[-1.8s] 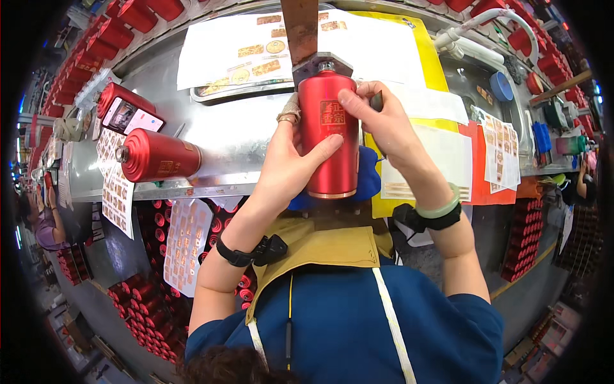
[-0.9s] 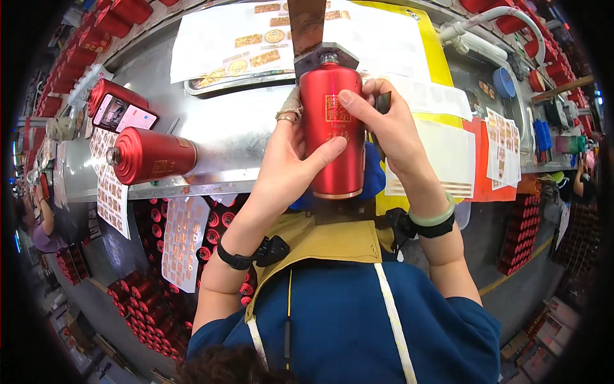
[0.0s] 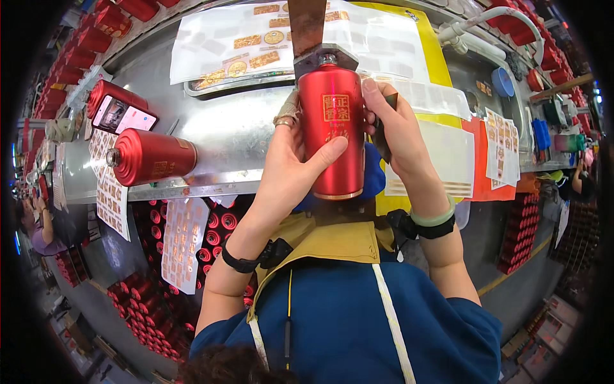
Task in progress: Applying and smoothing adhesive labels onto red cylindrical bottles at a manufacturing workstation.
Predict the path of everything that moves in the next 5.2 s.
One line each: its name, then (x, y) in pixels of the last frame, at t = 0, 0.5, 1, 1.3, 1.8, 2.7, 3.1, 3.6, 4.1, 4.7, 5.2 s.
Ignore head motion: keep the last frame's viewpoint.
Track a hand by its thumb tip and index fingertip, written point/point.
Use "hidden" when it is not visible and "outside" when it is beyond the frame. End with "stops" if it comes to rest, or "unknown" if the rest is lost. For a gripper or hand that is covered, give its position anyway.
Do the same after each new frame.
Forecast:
dark flat scraper: (383, 130) (382, 111) (384, 132) (382, 126) (384, 112) (355, 176) (355, 176) (355, 177) (389, 145) (379, 128) (345, 109)
left hand: (343, 140)/(312, 93) (340, 136)/(310, 91) (293, 104)/(306, 89) (337, 135)/(308, 91) (337, 132)/(309, 93) (330, 132)/(308, 92) unknown
right hand: (364, 81)/(362, 95) (342, 104)/(356, 104) (350, 96)/(360, 101) (342, 107)/(357, 102) (346, 105)/(356, 102) (355, 161)/(353, 141) (353, 163)/(352, 142) (352, 164)/(351, 143) (386, 115)/(372, 110) (338, 131)/(356, 121) (365, 104)/(351, 83)

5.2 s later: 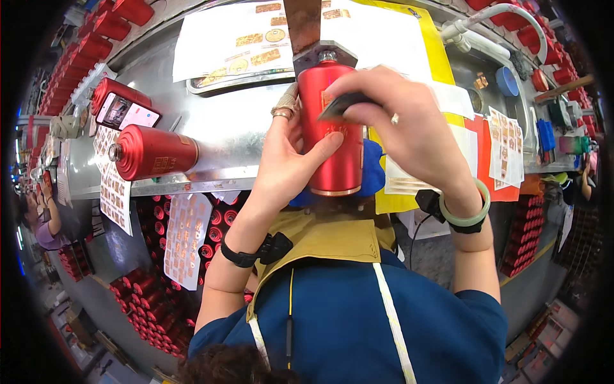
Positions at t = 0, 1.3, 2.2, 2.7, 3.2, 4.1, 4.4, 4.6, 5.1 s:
red bottle with gold labels: (331, 130) (332, 128) (334, 128) (335, 128) (349, 144) (322, 185) (324, 183) (324, 184) (311, 196)
dark flat scraper: (343, 106) (335, 44) (387, 128) (379, 185) (411, 183) hidden hidden hidden hidden
left hand: (342, 137)/(307, 86) (235, 97)/(261, 87) (326, 109)/(300, 70) (328, 83)/(317, 68) (297, 71)/(307, 73) (241, 116)/(259, 109) (244, 116)/(260, 112) (244, 118)/(259, 115) (233, 139)/(247, 137)
right hand: (364, 100)/(349, 80) (354, 76)/(343, 67) (385, 136)/(391, 118) (339, 198)/(378, 135) (362, 208)/(373, 124) (365, 244)/(353, 158) (377, 206)/(354, 162) (370, 240)/(355, 161) (357, 234)/(339, 172)

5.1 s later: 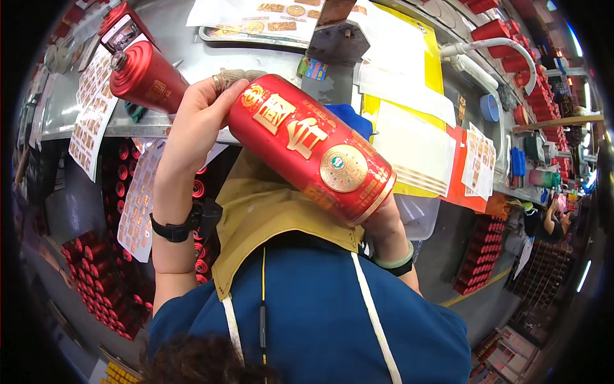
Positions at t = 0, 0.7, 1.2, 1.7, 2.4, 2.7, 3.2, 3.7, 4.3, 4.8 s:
red bottle with gold labels: (311, 147) (271, 188) (241, 205) (219, 201) (150, 250) (152, 281) (172, 250) (171, 256) (131, 267) (131, 267)
red bottle with gold labels: (150, 79) (150, 79) (150, 79) (150, 79) (150, 79) (150, 79) (150, 79) (150, 79) (173, 109) (225, 141)
dark flat scraper: hidden hidden hidden hidden (284, 183) (272, 180) (250, 190) (133, 55) (138, 33) (216, 39)
left hand: (242, 81)/(253, 85) (202, 134)/(216, 131) (179, 163)/(194, 164) (158, 174)/(170, 168) (126, 253)/(126, 254) (140, 287)/(138, 288) (170, 257)/(167, 256) (166, 253)/(162, 253) (197, 178)/(130, 152) (216, 199)/(178, 182)
right hand: (350, 193)/(332, 139) (314, 223)/(298, 166) (287, 229)/(273, 181) (279, 208)/(274, 177) (264, 185)/(259, 166) (256, 183)/(250, 166) (237, 191)/(236, 171) (125, 65)/(129, 46) (117, 60)/(145, 56) (174, 70)/(198, 63)

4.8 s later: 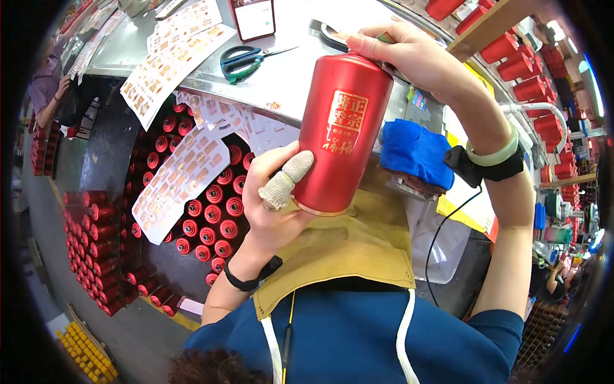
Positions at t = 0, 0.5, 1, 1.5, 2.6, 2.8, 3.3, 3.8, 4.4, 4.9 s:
red bottle with gold labels: (342, 134) (339, 129) (327, 116) (318, 109) (336, 107) (337, 106) (326, 110) (331, 110) (342, 109) (345, 115)
dark flat scraper: (386, 39) (383, 30) outside outside hidden hidden hidden hidden hidden hidden
left hand: (324, 188)/(304, 153) (327, 189)/(308, 161) (336, 189)/(295, 153) (318, 174)/(281, 146) (321, 185)/(288, 127) (314, 183)/(294, 130) (303, 190)/(307, 156) (314, 181)/(289, 130) (313, 189)/(292, 136) (319, 193)/(296, 139)
right hand: (343, 44)/(346, 51) (342, 33)/(349, 50) (326, 6)/(329, 24) (299, 6)/(318, 22) outside/(328, 15) outside/(329, 16) outside/(321, 14) (328, 1)/(321, 16) (335, 0)/(332, 19) (347, 8)/(343, 26)

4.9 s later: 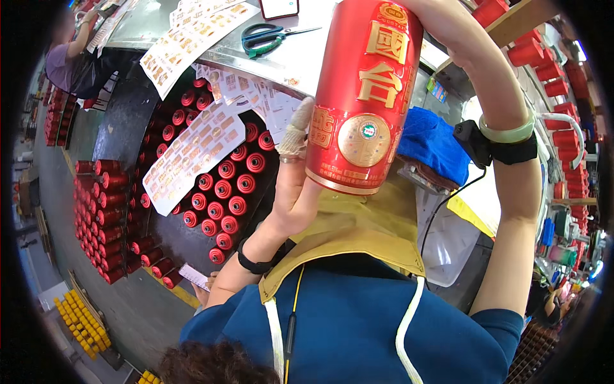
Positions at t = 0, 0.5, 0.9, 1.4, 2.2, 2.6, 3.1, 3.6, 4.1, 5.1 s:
red bottle with gold labels: (364, 93) (350, 87) (337, 86) (332, 86) (411, 96) (452, 129) (460, 118) stops
dark flat scraper: hidden hidden hidden hidden hidden (483, 134) (482, 129) (470, 213) (461, 166) (462, 166)
left hand: (330, 167)/(311, 110) (308, 158)/(300, 119) (293, 145)/(323, 108) (296, 144)/(329, 111) (372, 168)/(352, 101) (423, 169)/(443, 137) (446, 158)/(465, 140) (434, 162)/(456, 105) (448, 116)/(443, 78) (462, 88)/(454, 76)
right hand: outside/(366, 6) outside/(368, 7) outside/(371, 12) outside/(368, 15) (441, 20)/(432, 23) (488, 95)/(471, 86) (489, 97)/(474, 88) (460, 202)/(465, 186) (435, 159)/(480, 127) (435, 157)/(480, 128)

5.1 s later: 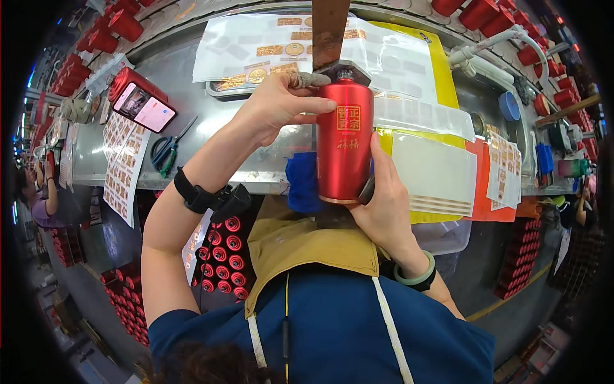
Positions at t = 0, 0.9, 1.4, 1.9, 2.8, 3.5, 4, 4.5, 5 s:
dark flat scraper: (366, 190) (367, 192) (366, 192) (366, 192) (366, 192) (365, 193) (366, 193) (366, 192) (391, 183)
left hand: (331, 106)/(327, 88) (334, 126)/(331, 94) (329, 108)/(326, 92) (339, 119)/(321, 88) (335, 118)/(338, 105) (335, 116)/(325, 95) (341, 107)/(319, 75) (333, 99)/(334, 87) (331, 99)/(330, 86)
right hand: (334, 194)/(375, 134) (338, 194)/(377, 134) (337, 192)/(375, 134) (340, 194)/(374, 136) (339, 193)/(374, 134) (339, 193)/(374, 135) (339, 195)/(377, 135) (337, 193)/(378, 134) (371, 184)/(390, 132)

